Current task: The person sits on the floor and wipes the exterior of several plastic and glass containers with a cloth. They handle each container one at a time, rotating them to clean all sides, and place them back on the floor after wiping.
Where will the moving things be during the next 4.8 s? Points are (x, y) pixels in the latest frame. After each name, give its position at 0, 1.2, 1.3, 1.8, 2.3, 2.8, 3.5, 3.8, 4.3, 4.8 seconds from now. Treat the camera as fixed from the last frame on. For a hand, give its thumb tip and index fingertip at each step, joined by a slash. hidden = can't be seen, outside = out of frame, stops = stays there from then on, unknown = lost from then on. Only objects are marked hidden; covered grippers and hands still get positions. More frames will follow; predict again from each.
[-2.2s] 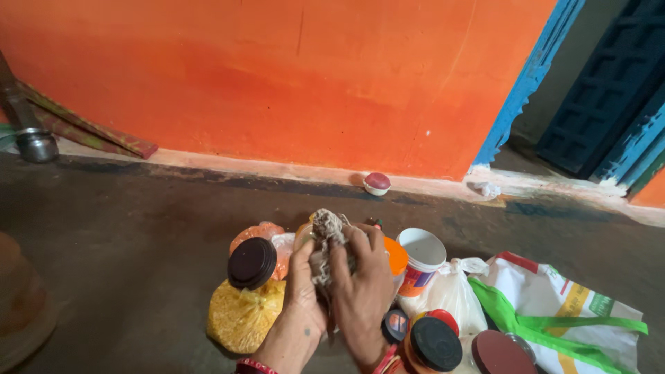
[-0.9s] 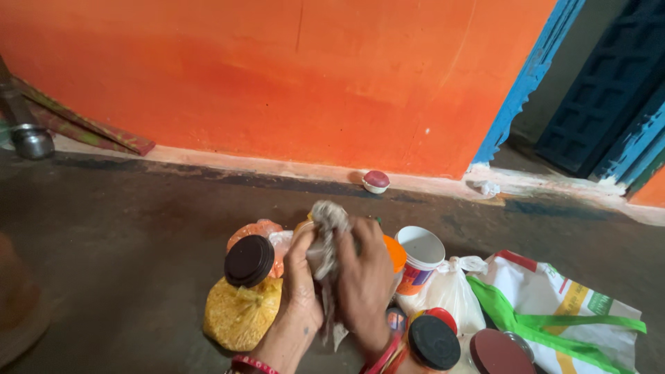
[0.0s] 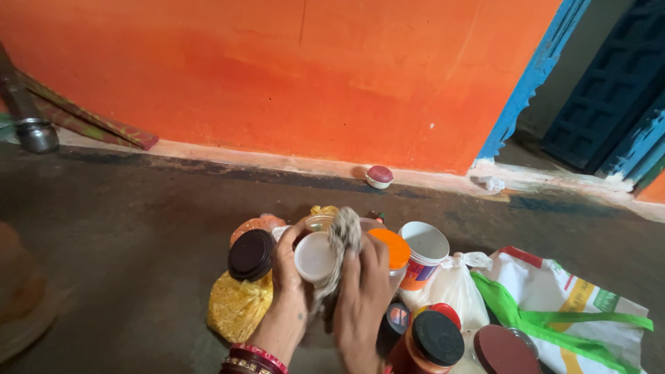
grey knitted cloth: (341, 249) (343, 257) (347, 247) (346, 250) (345, 256) (356, 251) (311, 231) (310, 236) (319, 234) (313, 263)
small white plastic cup: (315, 257) (330, 271) (333, 268) (331, 262) (329, 266) (333, 268) (304, 252) (298, 245) (296, 236) (296, 239)
left hand: (300, 218)/(312, 224) (326, 234)/(340, 237) (325, 239)/(337, 240) (326, 238)/(333, 238) (327, 241)/(337, 238) (318, 241)/(328, 241) (300, 220)/(313, 219) (293, 222)/(302, 217) (284, 225)/(296, 217) (285, 222)/(294, 214)
right hand: (354, 260)/(355, 240) (352, 265)/(361, 245) (357, 246)/(359, 237) (353, 257)/(357, 246) (350, 270)/(364, 248) (360, 259)/(368, 244) (322, 242)/(329, 218) (307, 198)/(317, 186) (329, 227)/(339, 215) (316, 246)/(319, 226)

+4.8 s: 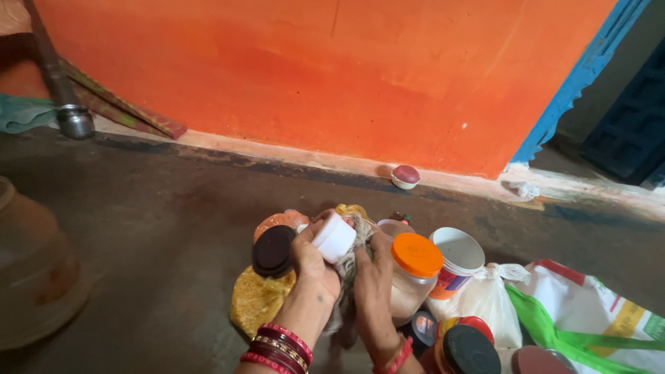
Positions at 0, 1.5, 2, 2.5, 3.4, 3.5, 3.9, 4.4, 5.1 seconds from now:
grey knitted cloth: (351, 265) (338, 242) (323, 238) (338, 250) (359, 253) (356, 249) (353, 256) (320, 277) (342, 316)
small white plastic cup: (334, 238) hidden hidden hidden (336, 257) (332, 254) (333, 258) (333, 254) (335, 248)
left hand: (323, 220)/(332, 212) (324, 223)/(337, 225) (319, 224)/(326, 230) (324, 230)/(335, 222) (317, 236)/(334, 230) (313, 237)/(330, 230) (317, 240)/(329, 234) (292, 232)/(305, 224) (313, 230)/(329, 231)
right hand: (356, 248)/(358, 227) (351, 243)/(354, 229) (335, 240)/(334, 221) (349, 239)/(351, 231) (367, 222)/(372, 217) (365, 217)/(364, 215) (364, 233)/(364, 223) (342, 261)/(340, 245) (349, 297)/(339, 293)

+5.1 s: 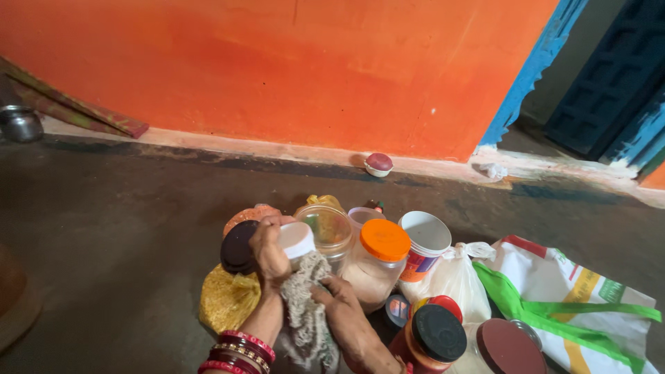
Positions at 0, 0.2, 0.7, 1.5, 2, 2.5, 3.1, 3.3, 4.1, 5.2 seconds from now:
grey knitted cloth: (306, 310) (325, 317) (378, 290) (363, 312) (354, 312) (334, 320) (366, 319) (370, 307) (315, 251) (296, 247)
small white plastic cup: (295, 242) (326, 243) (401, 217) (392, 228) stops
large clear plastic jar: (15, 299) (15, 299) (15, 299) (15, 299) (15, 299) (16, 279) (307, 340) (318, 352) (303, 323) (329, 347)
left hand: (273, 225)/(290, 225) (314, 228)/(320, 224) (385, 200)/(389, 201) (386, 208)/(384, 205) (242, 190)/(236, 175) (71, 251)/(67, 242) (280, 262)/(281, 250) (304, 280)/(299, 273) (305, 244)/(305, 267) (321, 306)/(316, 332)
right hand: (313, 289)/(303, 287) (327, 290)/(315, 283) (388, 263)/(376, 256) (368, 277)/(352, 276) (356, 280)/(348, 280) (335, 294)/(327, 298) (370, 283)/(357, 284) (381, 274)/(370, 276) (317, 268)/(316, 247) (306, 247)/(298, 235)

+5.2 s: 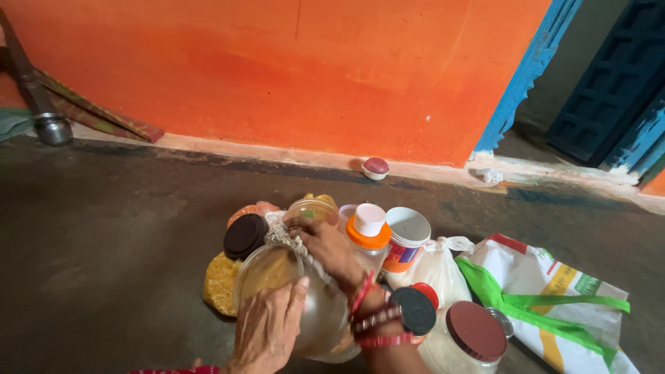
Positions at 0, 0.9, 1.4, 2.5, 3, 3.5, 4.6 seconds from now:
grey knitted cloth: (285, 235) (285, 304) (302, 270) (307, 290) (287, 267) (307, 241) (300, 280)
large clear plastic jar: (299, 303) (310, 320) (299, 310) (312, 311) (283, 274) (283, 266) (284, 275)
left hand: (303, 283)/(300, 309) (252, 249)/(290, 266) (303, 279)/(308, 294) (300, 269)/(308, 276) (281, 205)/(288, 228) (289, 196)/(302, 233) (305, 219)/(304, 255)
right hand: (294, 234)/(287, 225) (296, 287)/(296, 266) (298, 243)/(293, 242) (308, 269)/(306, 254) (290, 253)/(295, 233) (294, 261)/(305, 235) (311, 244)/(315, 224)

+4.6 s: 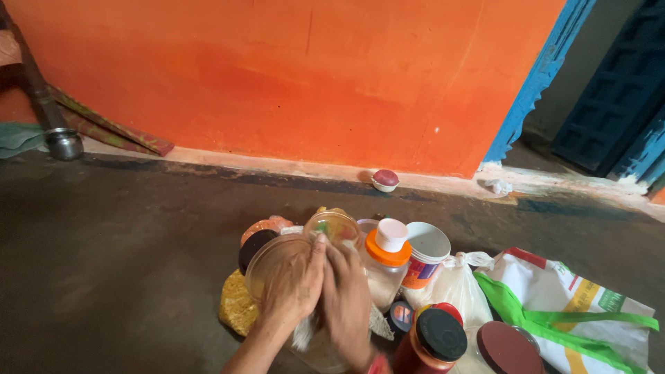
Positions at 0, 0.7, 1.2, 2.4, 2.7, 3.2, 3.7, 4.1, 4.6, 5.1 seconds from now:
grey knitted cloth: (315, 301) (301, 279) (325, 302) (336, 291) (347, 313) (337, 290) (332, 302) (350, 306) (312, 293) (362, 320)
large clear plastic jar: (303, 301) (291, 302) (295, 300) (303, 315) (305, 319) (304, 315) (307, 313) (314, 313) (313, 312) (321, 320)
left hand: (320, 239)/(317, 275) (286, 241)/(288, 260) (289, 244)/(294, 267) (301, 252)/(302, 284) (307, 257)/(313, 296) (303, 255)/(307, 278) (319, 282)/(313, 265) (329, 265)/(323, 281) (316, 243)/(311, 269) (326, 263)/(317, 301)
right hand: (325, 264)/(328, 243) (300, 303)/(312, 266) (338, 281)/(344, 267) (346, 264)/(339, 264) (357, 283)/(343, 286) (343, 262)/(338, 270) (347, 274)/(343, 260) (365, 276)/(360, 274) (327, 250)/(324, 238) (372, 283)/(359, 283)

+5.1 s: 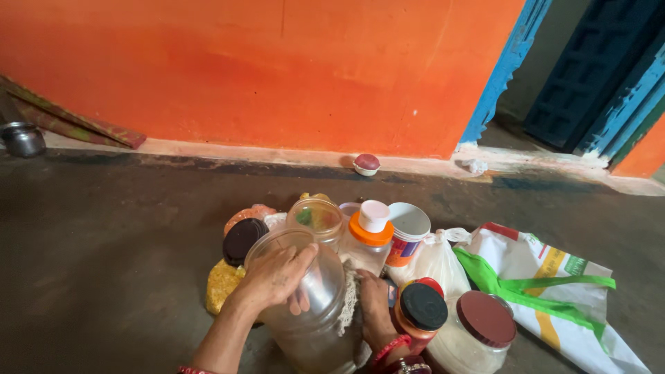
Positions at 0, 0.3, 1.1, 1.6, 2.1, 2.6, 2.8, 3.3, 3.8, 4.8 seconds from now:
grey knitted cloth: (349, 301) (293, 280) (295, 261) (349, 329) (320, 293) (322, 290) (297, 291) (349, 302) (316, 292) (346, 302)
large clear plastic jar: (308, 303) (299, 305) (294, 304) (291, 314) (307, 310) (304, 311) (304, 318) (306, 317) (302, 316) (298, 301)
left hand: (310, 248)/(303, 286) (293, 240)/(292, 245) (275, 239)/(279, 259) (275, 248)/(278, 249) (311, 269)/(310, 271) (305, 250)/(306, 266) (301, 251)/(305, 259) (291, 251)/(293, 277) (276, 250)/(277, 271) (286, 304)/(306, 288)
right hand: (357, 265)/(345, 266) (312, 249)/(315, 232) (284, 274)/(293, 243) (354, 309)/(352, 293) (336, 248)/(333, 235) (336, 251)/(333, 240) (317, 249)/(313, 237) (365, 283)/(354, 280) (340, 280)/(345, 265) (359, 269)/(352, 263)

